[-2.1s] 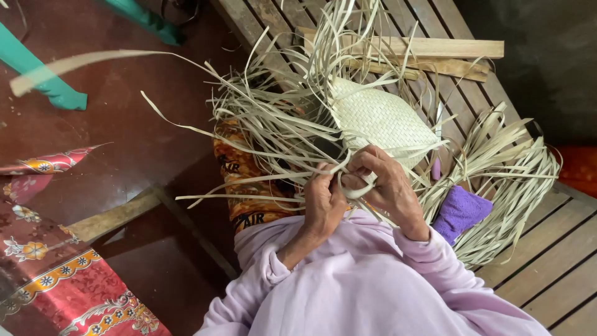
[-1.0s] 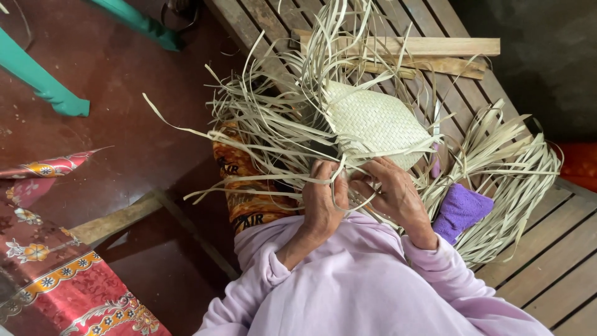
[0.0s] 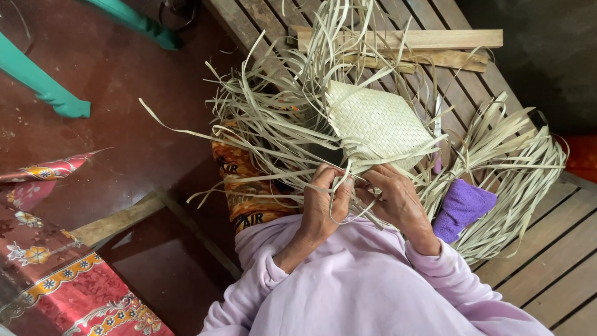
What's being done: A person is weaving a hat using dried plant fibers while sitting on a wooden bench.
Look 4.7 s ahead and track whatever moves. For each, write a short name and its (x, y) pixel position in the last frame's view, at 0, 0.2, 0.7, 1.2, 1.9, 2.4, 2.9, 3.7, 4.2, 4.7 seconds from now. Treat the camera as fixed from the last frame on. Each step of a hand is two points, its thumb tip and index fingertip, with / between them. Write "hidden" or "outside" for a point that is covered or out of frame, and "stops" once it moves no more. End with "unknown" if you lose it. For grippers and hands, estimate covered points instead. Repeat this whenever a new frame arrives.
partly woven straw hat: (369, 124) (369, 123) (368, 122) (364, 125) (356, 137) (394, 168) (396, 154) (382, 128) (376, 118) (379, 118)
left hand: (348, 177)/(347, 178) (344, 175)/(344, 176) (345, 180)/(348, 168) (335, 176)/(338, 182) (331, 176)/(329, 187) (351, 191)/(346, 197) (351, 175)/(352, 183) (336, 131)/(334, 133) (334, 120)/(331, 124) (339, 122)/(336, 125)
right hand: (354, 193)/(358, 188) (354, 191)/(357, 187) (353, 173)/(345, 178) (585, 99)/(576, 88) (345, 92)/(351, 98) (424, 132)/(418, 136) (457, 178)/(451, 161) (411, 160)/(424, 144) (413, 143)/(414, 139) (414, 140)/(413, 140)

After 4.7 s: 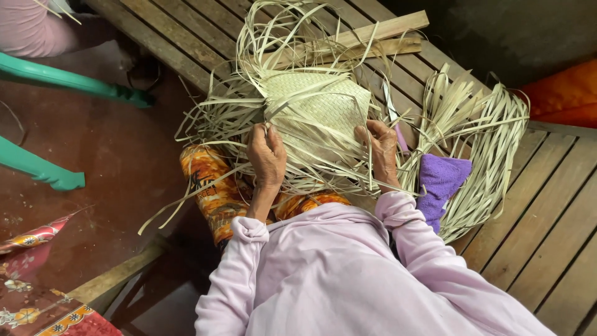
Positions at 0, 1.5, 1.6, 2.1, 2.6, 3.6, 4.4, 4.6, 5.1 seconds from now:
partly woven straw hat: (312, 114) (313, 104) (313, 102) (312, 98) (311, 106) (314, 108) (313, 108) (314, 103) (311, 101)
right hand: (353, 125)/(354, 125) (359, 107)/(361, 112) (363, 104)/(364, 108) (360, 92)/(363, 98) (365, 88)/(365, 92) (369, 130)/(366, 132) (364, 147)/(361, 147) (365, 145)/(364, 149) (369, 141)/(364, 138)

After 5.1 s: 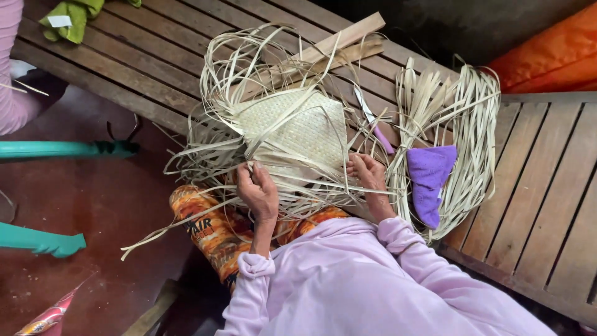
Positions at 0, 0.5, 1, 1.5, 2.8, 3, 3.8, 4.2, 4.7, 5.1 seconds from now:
partly woven straw hat: (291, 133) (293, 135) (291, 138) (290, 138) (308, 145) (316, 142) (304, 147) (316, 148) stops
left hand: (254, 163)/(259, 166) (258, 167)/(262, 171) (265, 176)/(269, 185) (292, 171)/(268, 167) (279, 180)/(280, 198) (286, 177)/(289, 194) (279, 193)/(280, 208) (294, 196)/(292, 203) (289, 188)/(288, 199) (287, 184)/(287, 193)
right hand: (354, 158)/(349, 156) (348, 166)/(348, 166) (330, 144)/(347, 118) (328, 148)/(345, 116) (329, 179)/(333, 150) (335, 183)/(339, 154) (315, 153)/(323, 137) (334, 159)/(338, 142) (319, 183)/(316, 176) (365, 133)/(349, 139)

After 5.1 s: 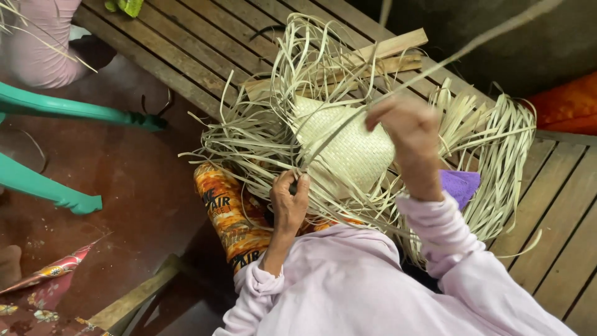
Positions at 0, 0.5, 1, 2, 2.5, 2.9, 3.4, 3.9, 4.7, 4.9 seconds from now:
left hand: (307, 175)/(305, 184) (305, 170)/(306, 179) (301, 172)/(302, 178) (300, 160)/(303, 166) (304, 162)/(302, 166) (303, 161)/(301, 167) (304, 162)/(302, 167) (297, 166)/(292, 182) (296, 170)/(294, 190) (292, 172)/(284, 195)
right hand: (395, 133)/(377, 137) (308, 171)/(304, 167) (304, 180)/(313, 173) (303, 205)/(291, 179) (243, 303)/(249, 298) (221, 303)/(228, 298) (217, 318)/(217, 310) (268, 239)/(258, 232) (294, 194)/(293, 189) (293, 189)/(292, 189)

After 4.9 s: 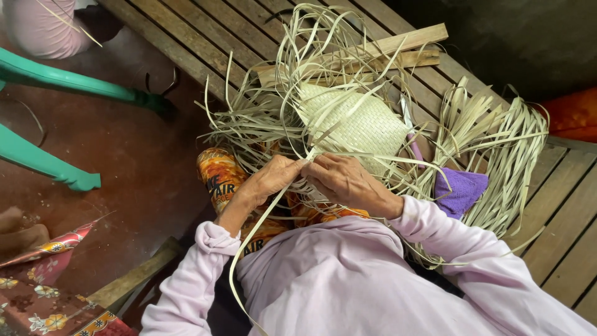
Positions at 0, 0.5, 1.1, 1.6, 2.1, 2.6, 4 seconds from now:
partly woven straw hat: (347, 125) (347, 123) (351, 129) (348, 131) (347, 128) (338, 131) (369, 139)
left hand: (305, 160)/(296, 182) (307, 169)/(302, 182) (316, 165)/(313, 169) (322, 173)/(318, 178) (322, 168)/(309, 176) (306, 172)/(304, 182) (324, 183)/(322, 188)
right hand: (309, 177)/(308, 177) (309, 178)/(311, 175) (305, 192)/(304, 193) (293, 217)/(300, 216) (294, 222)/(298, 215) (340, 94)/(349, 102) (381, 158)/(378, 157)

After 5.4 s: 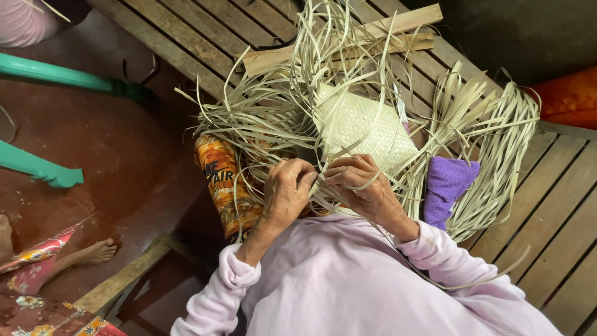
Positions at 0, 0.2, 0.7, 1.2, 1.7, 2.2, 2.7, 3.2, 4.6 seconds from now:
left hand: (316, 172)/(314, 173) (322, 170)/(319, 177) (319, 170)/(323, 175) (320, 173)/(322, 173) (326, 178)/(323, 180) (317, 169)/(319, 171) (318, 163)/(322, 167) (319, 162)/(323, 164) (322, 159)/(322, 167)
right hand: (328, 184)/(327, 185) (324, 187)/(322, 186) (336, 185)/(342, 184) (332, 180)/(335, 189) (327, 165)/(326, 170) (326, 168)/(327, 163) (330, 176)/(340, 175) (338, 181)/(342, 184) (339, 173)/(345, 175)

